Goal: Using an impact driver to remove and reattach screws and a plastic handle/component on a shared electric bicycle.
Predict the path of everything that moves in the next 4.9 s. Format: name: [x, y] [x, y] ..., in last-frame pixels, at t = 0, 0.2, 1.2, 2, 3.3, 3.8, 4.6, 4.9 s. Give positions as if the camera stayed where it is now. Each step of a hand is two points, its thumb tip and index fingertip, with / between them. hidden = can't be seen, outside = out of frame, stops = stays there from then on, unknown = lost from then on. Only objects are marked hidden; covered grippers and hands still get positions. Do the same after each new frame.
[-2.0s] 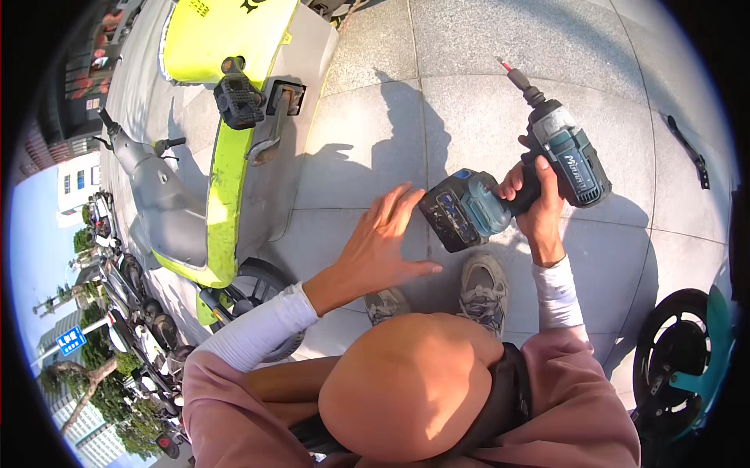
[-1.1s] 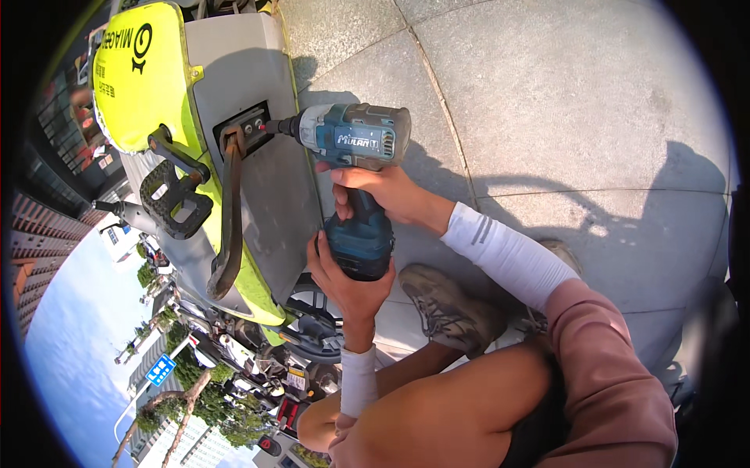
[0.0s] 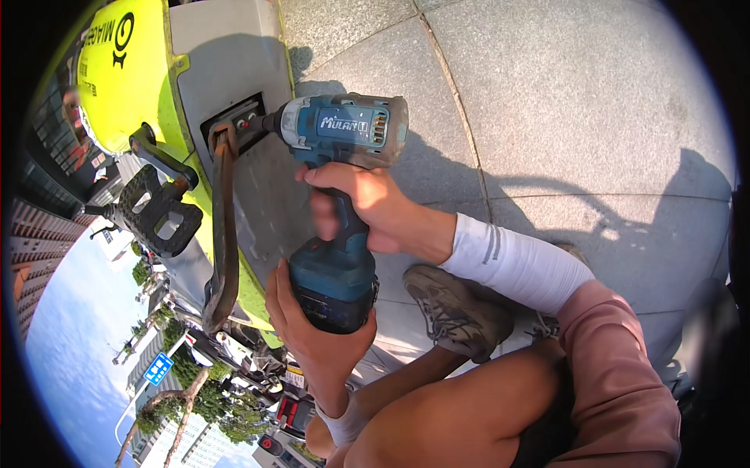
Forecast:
teal cordless impact driver: [340, 154] [341, 154] [358, 144] [499, 184] [368, 141] [365, 141] [349, 145] [359, 146]
silver bolt: [241, 124] [241, 124] [247, 122] hidden [461, 117] stops
left hand: [363, 302]/[286, 259] [354, 317]/[276, 266] [396, 271]/[324, 245] [269, 154]/[282, 139] [410, 254]/[338, 218] [400, 251]/[333, 216] [369, 297]/[298, 244] [382, 295]/[311, 245]
right hand: [311, 175]/[303, 179] [306, 173]/[298, 178] [329, 167]/[327, 173] [477, 211]/[457, 202] [346, 166]/[334, 166] [344, 164]/[332, 162] [321, 166]/[324, 176] [332, 166]/[329, 174]

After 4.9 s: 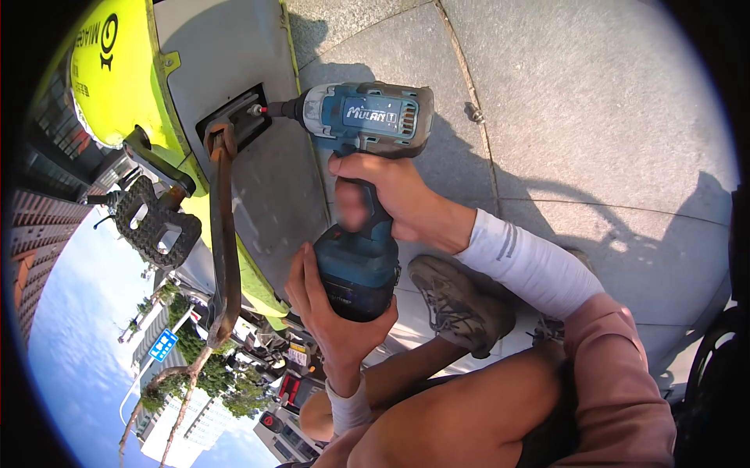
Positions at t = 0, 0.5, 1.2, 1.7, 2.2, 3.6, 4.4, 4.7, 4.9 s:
teal cordless impact driver: [363, 143] [488, 192] [343, 149] [345, 148] [336, 146] [638, 232] [726, 207] [728, 213] [724, 223]
rusty metal kickstand: [224, 232] [224, 232] [224, 232] [224, 232] [224, 232] [421, 179] [482, 108] [471, 111] [461, 133]
silver bolt: [254, 110] hidden hidden [303, 48] stops
left hand: [383, 294]/[312, 246] [361, 210]/[349, 177] [391, 270]/[317, 233] [394, 275]/[318, 238] [401, 265]/[325, 225] [517, 193]/[468, 209] [557, 142]/[549, 145] [536, 135]/[523, 138] [518, 139]/[510, 142]
right hand: [334, 165]/[331, 173] [473, 215]/[444, 208] [324, 183]/[308, 179] [329, 186]/[315, 184] [314, 187]/[311, 183] [613, 273]/[590, 239] [703, 199]/[692, 180] [708, 206]/[701, 207] [700, 221]/[695, 181]

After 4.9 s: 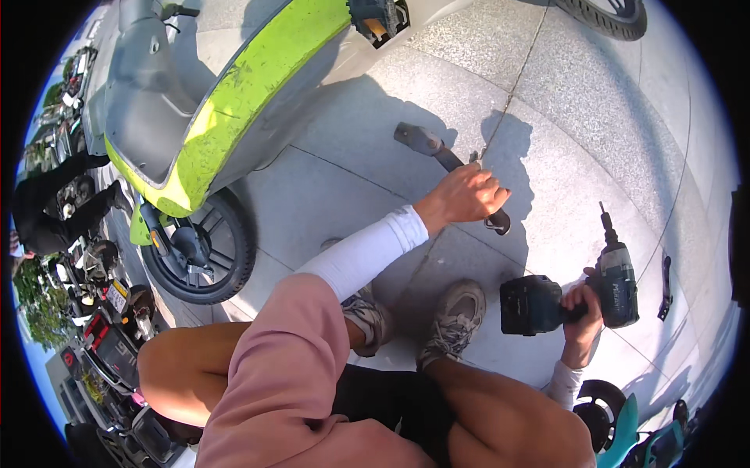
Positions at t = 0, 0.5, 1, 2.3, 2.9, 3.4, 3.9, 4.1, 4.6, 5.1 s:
teal cordless impact driver: [604, 292] [603, 308] [639, 310] [633, 297] [638, 284] [593, 300] [572, 305] [568, 293] [520, 274] [507, 246]
rusty metal kickstand: [455, 168] [478, 161] [603, 148] stops
silver bolt: hidden [425, 166] [425, 166] [425, 166] [425, 166] [425, 166] [420, 194] [430, 188] [454, 150] [426, 135]
left hand: [499, 194]/[493, 192] [520, 208]/[509, 202] [481, 75]/[476, 51] [415, 167]/[402, 163] [438, 177]/[431, 173] [434, 170]/[428, 156] [431, 197]/[418, 187] [439, 190]/[434, 182] [439, 154]/[447, 135] [418, 138]/[426, 122]
right hand: [587, 287]/[588, 269] [584, 300]/[588, 280] [630, 287]/[620, 290] [624, 269]/[615, 262] [621, 280]/[625, 266] [572, 299]/[574, 280] [546, 303]/[550, 285] [534, 291]/[532, 284] [488, 278]/[491, 273] [474, 256]/[471, 253]

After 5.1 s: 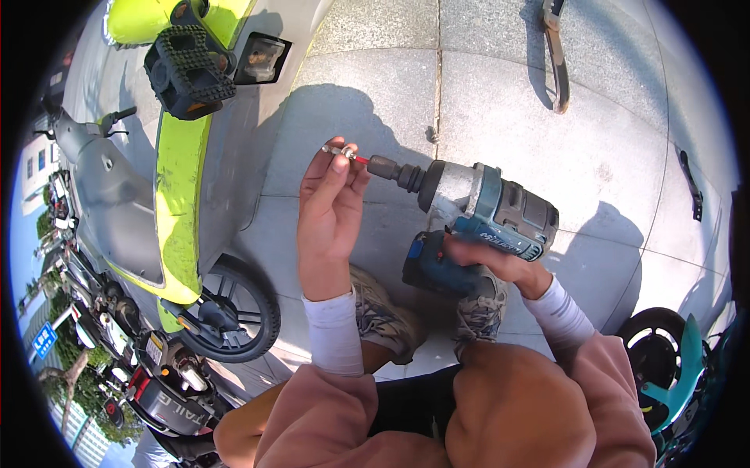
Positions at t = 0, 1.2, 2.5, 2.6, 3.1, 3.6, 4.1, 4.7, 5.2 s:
teal cordless impact driver: [483, 220] [370, 121] [364, 118] [364, 119] [430, 162] [538, 242] [506, 225] [465, 194] [389, 131]
silver bolt: [431, 135] [431, 135] [431, 135] [431, 135] [431, 135] [432, 133] [411, 126] [349, 125] [283, 68]
silver bolt: [340, 152] [260, 62] [263, 56] [264, 57] [258, 58] stops
left hand: [333, 160]/[337, 138] [256, 64]/[262, 63] [361, 225]/[308, 181] [360, 226]/[307, 182] [338, 192]/[304, 169] [441, 136]/[426, 132] [389, 127]/[401, 119] [343, 128]/[345, 120] [274, 77]/[288, 72]
right hand: [449, 247]/[447, 243] [342, 145]/[324, 134] [337, 140]/[328, 135] [337, 140]/[329, 135] [401, 192]/[381, 176] [518, 261]/[502, 240] [480, 248]/[463, 225] [439, 220]/[423, 202] [362, 156]/[343, 145]

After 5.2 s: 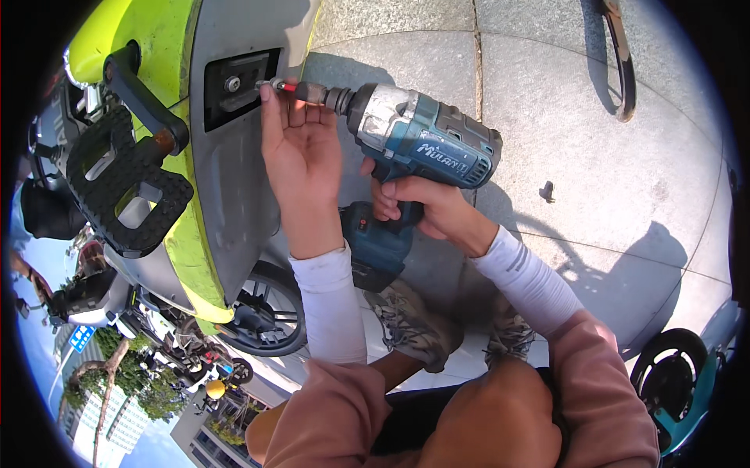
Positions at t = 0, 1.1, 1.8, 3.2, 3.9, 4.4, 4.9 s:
teal cordless impact driver: [420, 152] [400, 139] [394, 140] [517, 198] [439, 145] [395, 136] [391, 138]
silver bolt: [271, 84] [264, 78] [250, 86] stops
left hand: [263, 95]/[281, 84] [408, 248]/[332, 201] [376, 203]/[306, 161] [245, 85]/[253, 72] [253, 99]/[277, 83] [387, 250]/[333, 192] [383, 248]/[331, 197]
right hand: [386, 189]/[363, 170] [370, 176]/[351, 163] [360, 172]/[341, 156] [493, 210]/[477, 205] [410, 163]/[391, 164] [368, 155]/[361, 165] [369, 155]/[336, 143]

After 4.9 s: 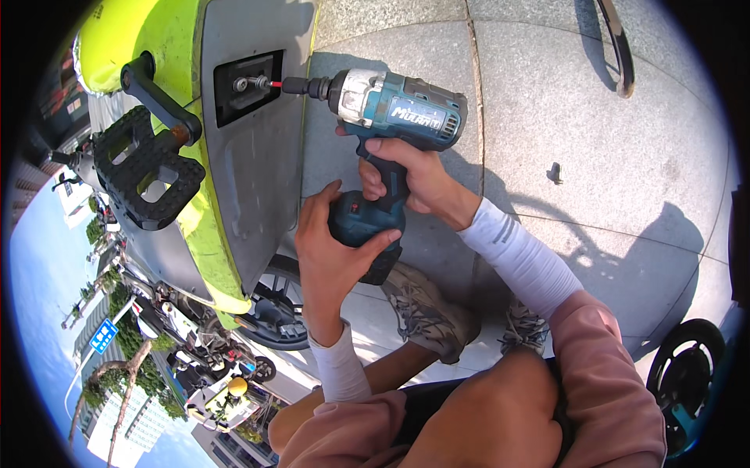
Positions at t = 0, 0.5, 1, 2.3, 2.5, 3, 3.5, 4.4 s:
teal cordless impact driver: [394, 126] [393, 127] [386, 132] [389, 135] [380, 124] [377, 127] [381, 130] [464, 153]
silver bolt: [259, 82] [260, 82] [258, 81] [467, 153] stops
silver bolt: [239, 84] [239, 84] [239, 84] [239, 84] [239, 84] [241, 84] [243, 84] [267, 73]
left hand: [392, 233]/[340, 185] [390, 232]/[341, 184] [347, 198]/[307, 170] [346, 209]/[321, 181] [403, 242]/[334, 191] [385, 248]/[335, 200] [243, 99]/[266, 84] [256, 78]/[270, 68]
right hand: [371, 142]/[342, 133] [371, 143]/[347, 147] [366, 144]/[348, 152] [359, 158]/[342, 155] [350, 148]/[332, 147] [344, 152]/[336, 157] [349, 149]/[338, 155] [429, 170]/[409, 164]

